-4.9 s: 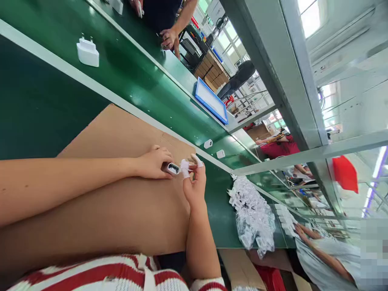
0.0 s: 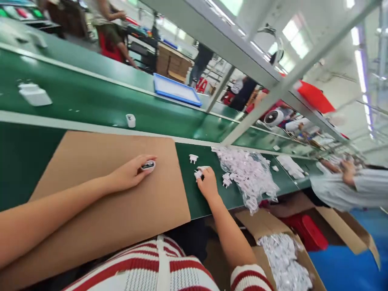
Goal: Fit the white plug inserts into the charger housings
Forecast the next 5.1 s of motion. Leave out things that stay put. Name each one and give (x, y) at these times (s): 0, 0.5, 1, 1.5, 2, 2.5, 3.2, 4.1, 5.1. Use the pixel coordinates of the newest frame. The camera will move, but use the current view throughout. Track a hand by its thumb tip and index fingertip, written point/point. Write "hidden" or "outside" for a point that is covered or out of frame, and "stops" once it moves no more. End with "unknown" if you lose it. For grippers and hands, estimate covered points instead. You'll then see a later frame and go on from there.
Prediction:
white charger housing: (148, 166) (147, 169) (144, 167) (144, 167) (142, 168) (140, 169) (138, 178) (118, 123) outside
white plug insert: (198, 174) (153, 152) (156, 153) (159, 158) (144, 164) (141, 165) (139, 178) (120, 120) outside
white charger housing: (130, 120) (130, 120) (126, 132) (121, 146) (122, 158) (122, 158) (122, 158) (122, 158) (148, 165)
white plug insert: (193, 158) (193, 158) (193, 158) (193, 158) (193, 158) (193, 158) (193, 158) (186, 163) (162, 156)
left hand: (152, 172)/(155, 160) (149, 174)/(148, 167) (123, 124)/(104, 108) (131, 146)/(126, 141) (144, 172)/(145, 163) (145, 170)/(145, 169) (146, 184)/(144, 175) (127, 128)/(116, 114) (149, 171)/(147, 163)
right hand: (198, 174)/(197, 168) (161, 151)/(160, 151) (160, 153)/(161, 153) (158, 156)/(160, 154) (154, 166)/(146, 160) (152, 167)/(142, 164) (145, 176)/(148, 165) (185, 162)/(187, 156) (162, 157)/(163, 155)

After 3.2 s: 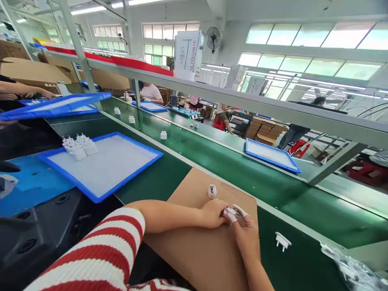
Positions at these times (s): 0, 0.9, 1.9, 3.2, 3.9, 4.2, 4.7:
white charger housing: (227, 213) (222, 164) (189, 146) stops
white plug insert: (231, 213) (225, 163) (189, 143) stops
white charger housing: (212, 192) (212, 192) (230, 206) (232, 211) (231, 213) (231, 204) (219, 166)
white plug insert: (283, 241) (276, 231) (254, 205) (236, 205) (233, 207) (232, 197) (221, 161)
left hand: (229, 223)/(229, 214) (227, 169)/(223, 158) (236, 213)/(234, 204) (235, 212)/(233, 212) (233, 218)/(228, 215) (231, 215)/(230, 205) (223, 168)/(219, 160)
right hand: (233, 215)/(235, 206) (275, 229)/(278, 222) (253, 206)/(252, 204) (239, 209)/(233, 202) (235, 211)/(231, 205) (234, 209)/(246, 202) (235, 204)/(242, 202)

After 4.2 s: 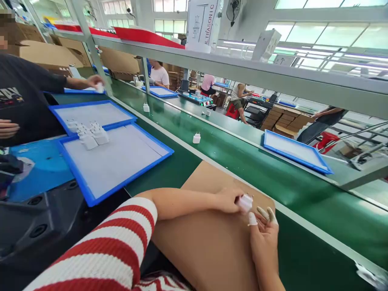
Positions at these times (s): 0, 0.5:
white charger housing: (243, 204) (231, 159)
white plug insert: (247, 200) (235, 156)
left hand: (245, 219)/(244, 208) (236, 164)/(232, 154)

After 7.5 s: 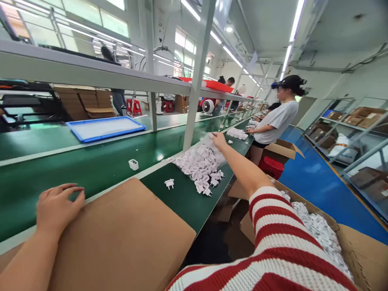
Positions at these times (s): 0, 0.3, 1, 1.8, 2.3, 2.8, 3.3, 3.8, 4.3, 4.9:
white charger housing: (133, 164) (133, 164) (133, 164) (133, 164) (129, 194) (121, 241) (123, 238) (115, 249) (116, 246) (116, 245)
white plug insert: (170, 184) (170, 184) (163, 194) (146, 222) (149, 218) (141, 213) (134, 224) (130, 234) (126, 234) (124, 235)
clear plastic bag: (201, 158) (203, 155) (212, 168) stops
left hand: (81, 192)/(79, 191) (82, 194)/(81, 192) (84, 201)/(87, 200) (112, 194)/(90, 192) unknown
right hand: (209, 130)/(209, 133) (212, 128)/(212, 131) (174, 191)/(170, 185) (152, 216)/(146, 213) (153, 213)/(146, 214) (149, 207)/(147, 204) (146, 216)/(139, 213) (149, 221)/(133, 228) (151, 220)/(134, 226) (149, 221)/(138, 229)

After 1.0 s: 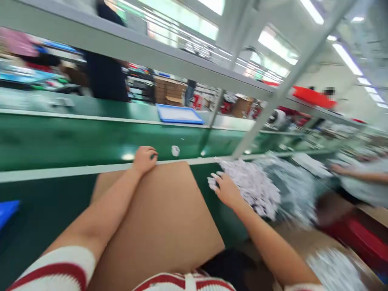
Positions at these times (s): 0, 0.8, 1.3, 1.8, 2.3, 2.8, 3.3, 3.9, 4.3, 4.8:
white charger housing: (175, 150) (175, 150) (184, 175) (195, 204) (185, 201) (177, 206) (175, 203) (173, 202) (166, 234) (165, 268)
white plug insert: (213, 183) (194, 198) (197, 196) (197, 189) (190, 194) (184, 199) (183, 198) (181, 198) (181, 208) (165, 202)
left hand: (158, 157)/(160, 158) (172, 161)/(161, 153) unknown
right hand: (218, 185)/(215, 178) (195, 195)/(191, 190) (197, 193)/(191, 190) (198, 187)/(195, 183) (194, 193)/(189, 187) (193, 198)/(182, 195) (195, 198)/(183, 194) (193, 198)/(184, 198) (189, 203)/(183, 196) (190, 196)/(188, 187)

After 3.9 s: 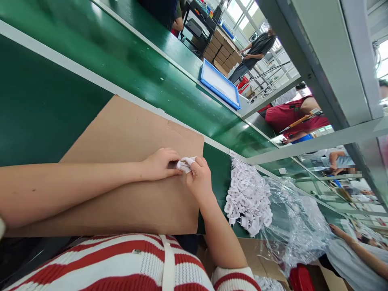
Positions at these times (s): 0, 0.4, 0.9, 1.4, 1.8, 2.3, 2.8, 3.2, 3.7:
white charger housing: (180, 165) (165, 201) hidden (57, 105) (67, 101) (114, 67) (126, 50) hidden hidden
white plug insert: (186, 164) (182, 168) (166, 151) (105, 96) (105, 100) (136, 77) (126, 61) hidden hidden
left hand: (185, 172)/(180, 168) (181, 180)/(182, 169) (166, 160)/(165, 153) (108, 106)/(105, 99) (106, 110)/(101, 103) (138, 86)/(130, 80) (137, 73)/(122, 51) (192, 133)/(192, 126) (192, 136)/(190, 131)
right hand: (193, 170)/(183, 165) (185, 172)/(184, 162) (190, 167)/(191, 157) (182, 171)/(185, 159) (178, 172)/(181, 161) (180, 169)/(182, 158) (184, 163)/(185, 154) (227, 156)/(234, 153) (225, 154)/(236, 159)

